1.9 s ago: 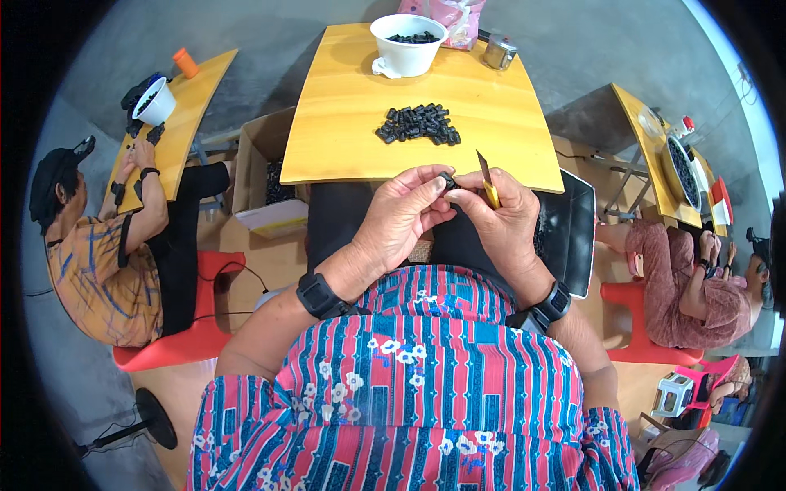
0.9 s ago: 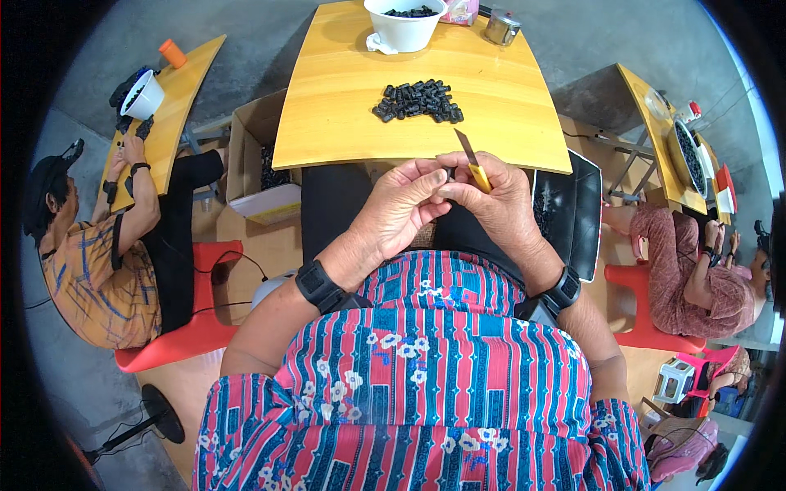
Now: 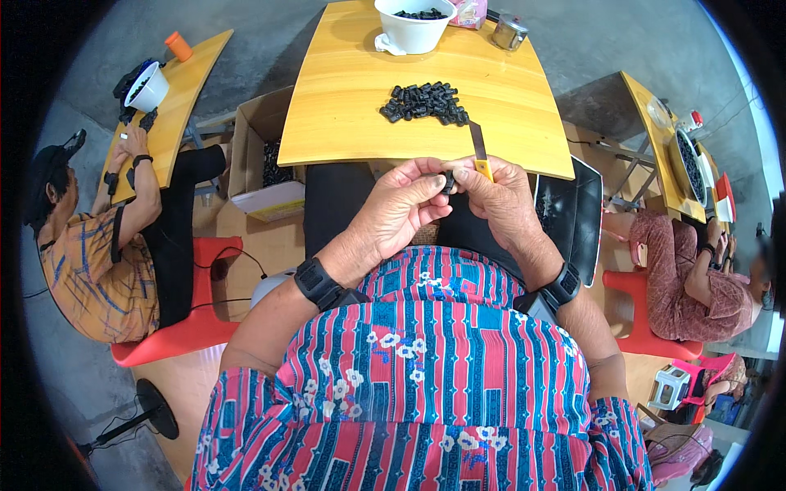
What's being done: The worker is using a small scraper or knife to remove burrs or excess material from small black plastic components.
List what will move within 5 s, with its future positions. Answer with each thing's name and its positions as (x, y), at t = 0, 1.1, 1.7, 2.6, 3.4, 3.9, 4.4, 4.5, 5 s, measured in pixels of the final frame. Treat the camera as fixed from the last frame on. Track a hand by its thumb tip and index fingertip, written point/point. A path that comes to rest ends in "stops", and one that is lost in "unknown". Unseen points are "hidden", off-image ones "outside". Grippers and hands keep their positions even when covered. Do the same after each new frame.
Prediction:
yellow-handled utility knife: (481, 160) (476, 166) (478, 172) (466, 169) (433, 179) (434, 174) (438, 176) (438, 176) (430, 176)
small black plastic component: (448, 183) (446, 188) (447, 188) (433, 175) (426, 163) (427, 160) (432, 162) (434, 163) (422, 162)
left hand: (437, 179)/(445, 169) (430, 184)/(452, 183) (434, 187)/(448, 190) (420, 163)/(445, 168) (410, 150)/(426, 175) (412, 149)/(427, 172) unknown
right hand: (457, 173)/(449, 169) (458, 186)/(445, 175) (456, 186)/(444, 175) (444, 188)/(442, 164) (432, 190)/(447, 183) (430, 185)/(449, 180) (438, 189)/(454, 183) (438, 188)/(453, 183) (429, 188)/(444, 178)

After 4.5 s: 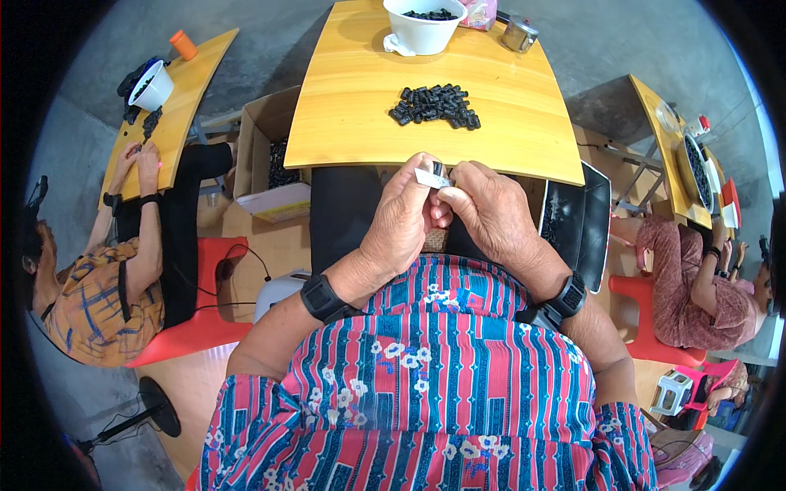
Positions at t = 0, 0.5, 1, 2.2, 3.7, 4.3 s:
yellow-handled utility knife: (442, 183) (434, 182) (431, 181) (433, 184) (456, 170) (466, 169)
small black plastic component: (437, 171) (426, 169) (424, 169) (427, 170) (440, 195) (446, 185)
left hand: (423, 160)/(440, 180) (410, 155)/(429, 179) (409, 154)/(426, 179) (413, 171)/(431, 176) (427, 188)/(439, 193) (441, 194)/(439, 190)
right hand: (441, 195)/(457, 190) (433, 195)/(448, 185) (432, 194)/(446, 185) (435, 196)/(449, 190) (439, 181)/(430, 184) (453, 175)/(435, 179)

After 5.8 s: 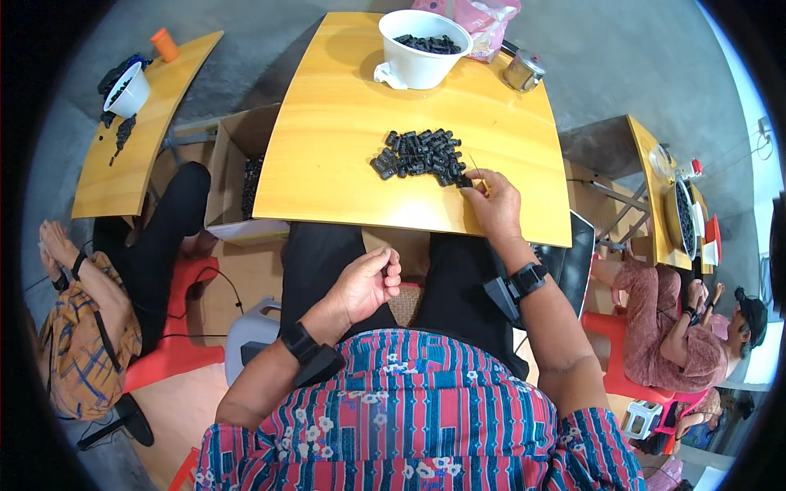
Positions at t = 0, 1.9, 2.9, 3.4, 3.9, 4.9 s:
yellow-handled utility knife: (480, 178) (456, 230) (445, 237) (458, 233) (452, 234) (419, 250)
small black plastic component: (464, 182) (422, 243) (424, 242) (428, 242) (424, 243) (411, 238)
left hand: (387, 248)/(393, 258) (413, 238)/(418, 241) (417, 237)/(417, 239) (410, 240)/(423, 245) (410, 236)/(433, 235) (402, 236)/(413, 245)
right hand: (467, 189)/(472, 177) (422, 252)/(425, 228) (423, 256)/(424, 226) (428, 257)/(426, 227) (426, 256)/(420, 228) (418, 260)/(433, 251)

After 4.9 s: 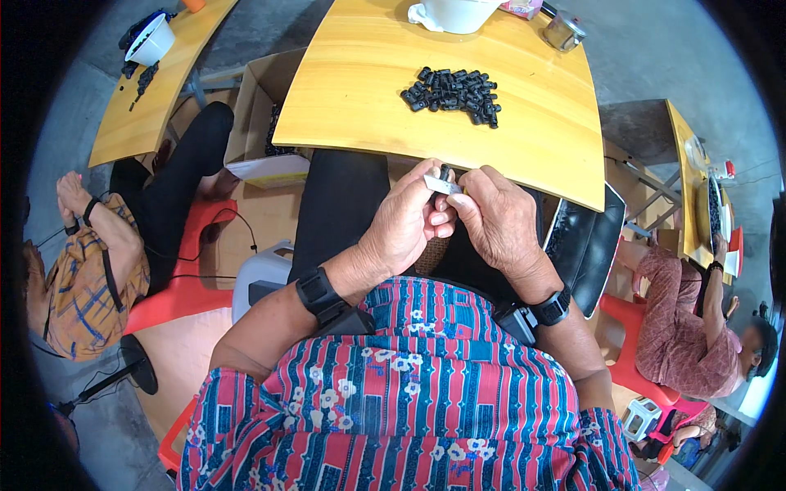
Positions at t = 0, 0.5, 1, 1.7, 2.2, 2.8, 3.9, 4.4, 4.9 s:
yellow-handled utility knife: (451, 189) (450, 187) (448, 187) (448, 187) (447, 179) (444, 186) (457, 209) (477, 184) (448, 187)
left hand: (434, 171)/(445, 181) (434, 172)/(446, 184) (437, 174)/(448, 184) (434, 173)/(449, 179) (435, 168)/(450, 179) (433, 173)/(447, 184) (416, 161)/(441, 162) (422, 160)/(439, 176) (431, 172)/(444, 176)
right hand: (449, 199)/(466, 192) (447, 199)/(462, 191) (446, 198)/(459, 196) (446, 198)/(459, 192) (443, 193)/(456, 187) (445, 198)/(458, 191) (449, 215)/(443, 173) (456, 195)/(460, 169) (445, 197)/(461, 191)

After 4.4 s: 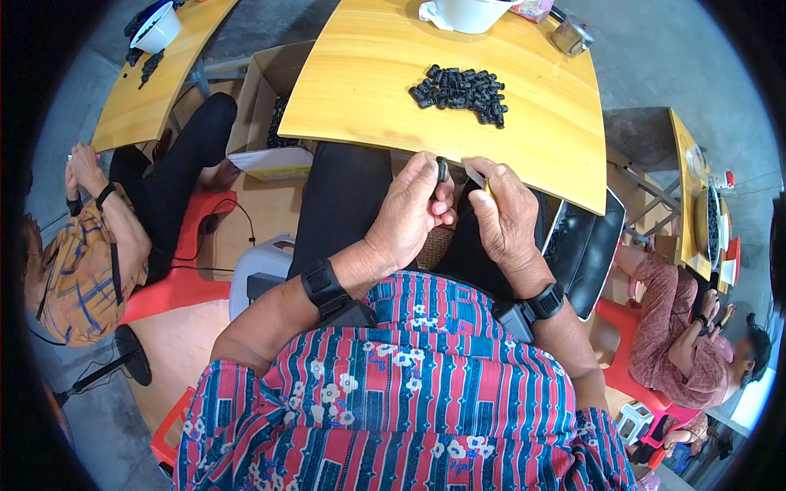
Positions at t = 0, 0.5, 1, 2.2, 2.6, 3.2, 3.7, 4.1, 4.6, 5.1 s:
yellow-handled utility knife: (483, 183) (454, 184) (453, 181) (445, 181) (466, 189) (453, 203) (519, 138) (516, 137) (512, 144) (477, 161)
small black plastic component: (442, 169) (447, 171) (449, 168) (445, 173) (438, 169) (429, 170) (446, 198) (432, 194) hidden hidden
small black plastic component: hidden hidden hidden hidden hidden (502, 124) (502, 124) (508, 128) (515, 133) (451, 166)
left hand: (430, 157)/(445, 173) (438, 169)/(450, 174) (437, 166)/(450, 173) (438, 172)/(451, 182) (427, 157)/(451, 162) (414, 160)/(430, 168) (436, 185)/(442, 191) (427, 180)/(442, 185) (430, 179)/(440, 182) (444, 178)/(450, 165)
right hand: (462, 193)/(467, 167) (451, 194)/(466, 189) (450, 191)/(465, 184) (448, 192)/(459, 191) (449, 197)/(449, 161) (443, 206)/(441, 174) (498, 135)/(510, 130) (511, 139)/(518, 135) (517, 144)/(523, 140) (462, 173)/(457, 176)

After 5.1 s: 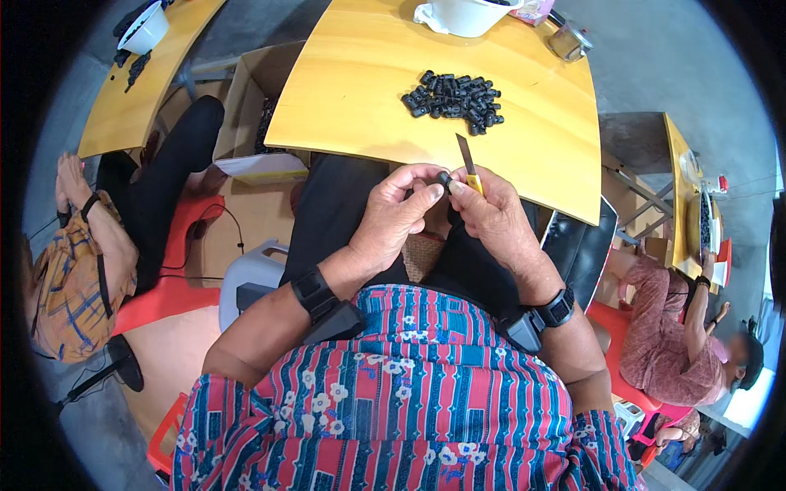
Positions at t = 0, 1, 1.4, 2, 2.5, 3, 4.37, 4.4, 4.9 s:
yellow-handled utility knife: (470, 172) (476, 198) (465, 196) (482, 184) (478, 186) (474, 185) (439, 196) stops
left hand: (436, 190)/(443, 176) (427, 179)/(438, 179) (434, 184)/(440, 184) (430, 186)/(446, 192) stops
right hand: (454, 185)/(449, 187) (450, 202)/(450, 178) (451, 205)/(449, 172) (442, 215)/(445, 180) (444, 207)/(449, 177) (441, 208)/(448, 178) (437, 204)/(452, 204) stops

